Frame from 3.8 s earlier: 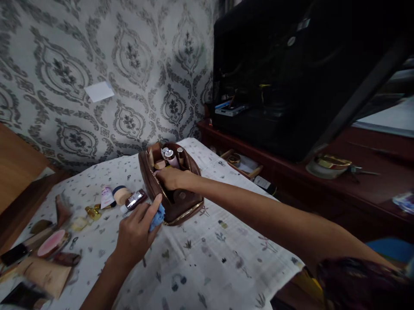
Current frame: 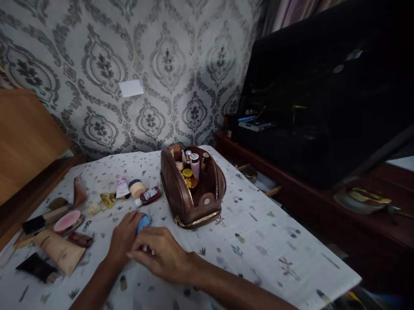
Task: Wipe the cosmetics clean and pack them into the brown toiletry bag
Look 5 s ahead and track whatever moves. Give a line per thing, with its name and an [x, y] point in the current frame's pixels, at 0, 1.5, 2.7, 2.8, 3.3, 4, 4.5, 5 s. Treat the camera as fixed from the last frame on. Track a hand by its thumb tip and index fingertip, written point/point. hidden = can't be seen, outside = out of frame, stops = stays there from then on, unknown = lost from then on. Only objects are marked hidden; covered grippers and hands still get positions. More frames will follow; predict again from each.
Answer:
blue cleaning cloth: hidden [144, 223] [141, 220] [135, 212] [123, 189] [115, 226] [125, 237] [126, 240]
pink and white tube with pink cap: [122, 187] [122, 187] [122, 187] [122, 187] [124, 196] [129, 216] [142, 240] [143, 232]
right hand: [126, 255]/[132, 257] [141, 250]/[143, 249] [143, 247]/[150, 254] [143, 247]/[151, 255] [141, 250]/[152, 255] [144, 239]/[146, 220] [146, 236]/[145, 230] [146, 240]/[141, 224]

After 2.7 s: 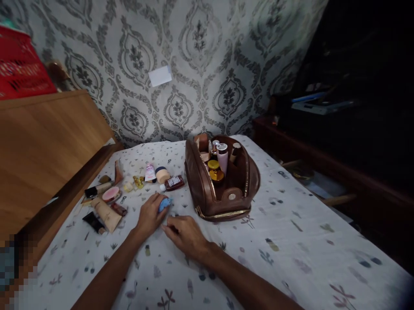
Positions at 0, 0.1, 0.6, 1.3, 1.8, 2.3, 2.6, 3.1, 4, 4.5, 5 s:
blue cleaning cloth: [164, 204] [159, 196] [151, 175] [142, 205] [149, 216] [150, 218] [147, 217] [147, 213] [144, 220] stops
pink and white tube with pink cap: [149, 172] [149, 172] [151, 181] [153, 198] [163, 221] [164, 215] [163, 216] [162, 209] [194, 181] [232, 161] [236, 160]
left hand: [166, 205]/[168, 202] [160, 195]/[162, 191] [155, 169]/[148, 168] [152, 198]/[150, 194] [162, 208]/[161, 208] [158, 206]/[157, 199] [154, 202]/[152, 206] [150, 198]/[151, 199] [149, 204]/[150, 211] [150, 205]/[151, 211] [150, 206]/[152, 214]
right hand: [163, 227]/[170, 235] [164, 227]/[171, 236] [162, 229]/[171, 237] [165, 221]/[167, 205] [166, 218]/[166, 213] [167, 222]/[163, 207] [165, 226]/[166, 211] [167, 217]/[166, 207] [205, 183]/[205, 166] [228, 157]/[229, 158] [232, 157]/[234, 159]

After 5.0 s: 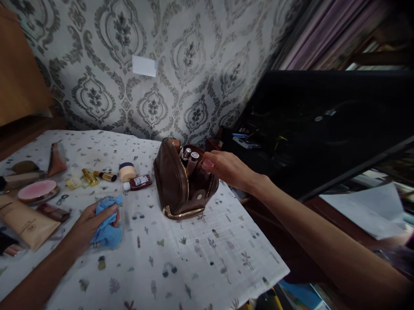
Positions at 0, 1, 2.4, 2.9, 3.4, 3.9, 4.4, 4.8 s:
blue cleaning cloth: [107, 222] [110, 224] [121, 216] [119, 222] [117, 219] [49, 200] [23, 189] outside
left hand: [121, 205]/[117, 215] [123, 207]/[118, 216] [132, 199]/[124, 210] [131, 206]/[124, 212] [124, 210]/[122, 211] [44, 196]/[46, 187] [22, 178]/[18, 175] [21, 181]/[5, 177]
right hand: [206, 164]/[206, 166] [191, 196]/[187, 188] [177, 229]/[168, 214] [168, 226]/[158, 223] [146, 232]/[135, 232] [123, 232]/[115, 234] stops

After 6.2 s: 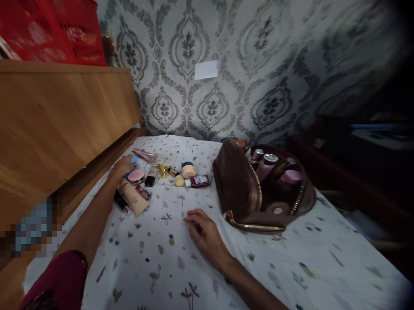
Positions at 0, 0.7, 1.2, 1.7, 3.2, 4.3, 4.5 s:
blue cleaning cloth: [133, 160] [171, 195] [193, 211] [184, 217] [185, 215] [192, 212] [213, 209]
small brown jar with black lid: [142, 168] [178, 188] [201, 208] [194, 212] [193, 212] [208, 207] [239, 209]
left hand: [134, 163]/[131, 158] [182, 194]/[178, 183] [201, 212]/[199, 201] [191, 198]/[190, 202] [197, 201]/[191, 201] [202, 206]/[195, 201] [225, 203]/[223, 195]
right hand: [190, 223]/[183, 224] [195, 213]/[188, 210] [202, 211]/[199, 203] [197, 222]/[200, 203] [194, 225]/[194, 204] [215, 217]/[213, 202] [255, 222]/[252, 197]

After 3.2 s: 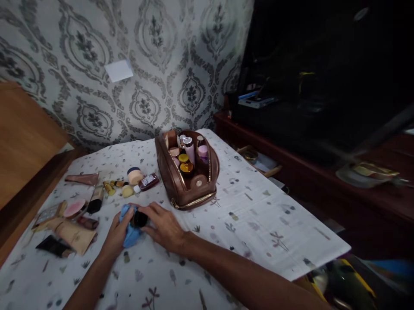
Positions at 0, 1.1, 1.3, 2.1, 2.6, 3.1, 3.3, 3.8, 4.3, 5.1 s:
blue cleaning cloth: [129, 226] [128, 222] [138, 211] [174, 193] stops
small brown jar with black lid: [139, 219] [140, 210] [157, 200] [203, 173] hidden hidden hidden [190, 178] stops
left hand: [134, 207]/[137, 208] [133, 212]/[134, 208] [144, 201]/[150, 192] [175, 196]/[181, 173] stops
right hand: [142, 230]/[136, 211] [140, 218]/[140, 203] [160, 208]/[157, 186] [204, 178]/[200, 166] [181, 170]/[182, 169] [189, 179]/[184, 177] [187, 177]/[185, 177] [201, 201]/[193, 195] [207, 205]/[196, 197] [194, 174]/[188, 178]

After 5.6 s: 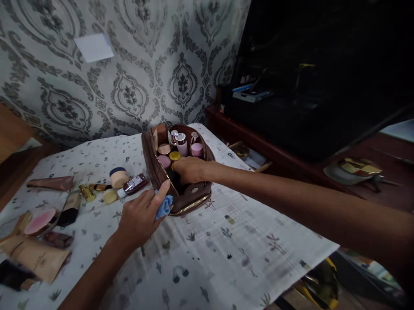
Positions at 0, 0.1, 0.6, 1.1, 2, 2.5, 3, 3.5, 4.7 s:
blue cleaning cloth: [164, 206] [164, 207] [164, 207] [164, 206] [164, 208] [164, 206] [163, 204] [116, 174] [104, 210]
peach jar with navy lid: [119, 177] [119, 177] [119, 177] [119, 177] [119, 177] [119, 177] [119, 177] hidden [123, 204]
left hand: [166, 204]/[168, 179] [167, 204]/[169, 180] [168, 205]/[169, 179] [167, 205]/[169, 179] [167, 205]/[169, 181] [166, 205]/[168, 180] [165, 204]/[168, 181] [120, 175]/[118, 170] [118, 203]/[112, 193]
right hand: [182, 183]/[179, 176] [181, 181]/[178, 176] [184, 184]/[176, 175] [185, 188]/[179, 181] [179, 194]/[180, 185] [183, 196]/[181, 192] [178, 190]/[176, 194] [178, 177]/[176, 180] [120, 236]/[128, 201]

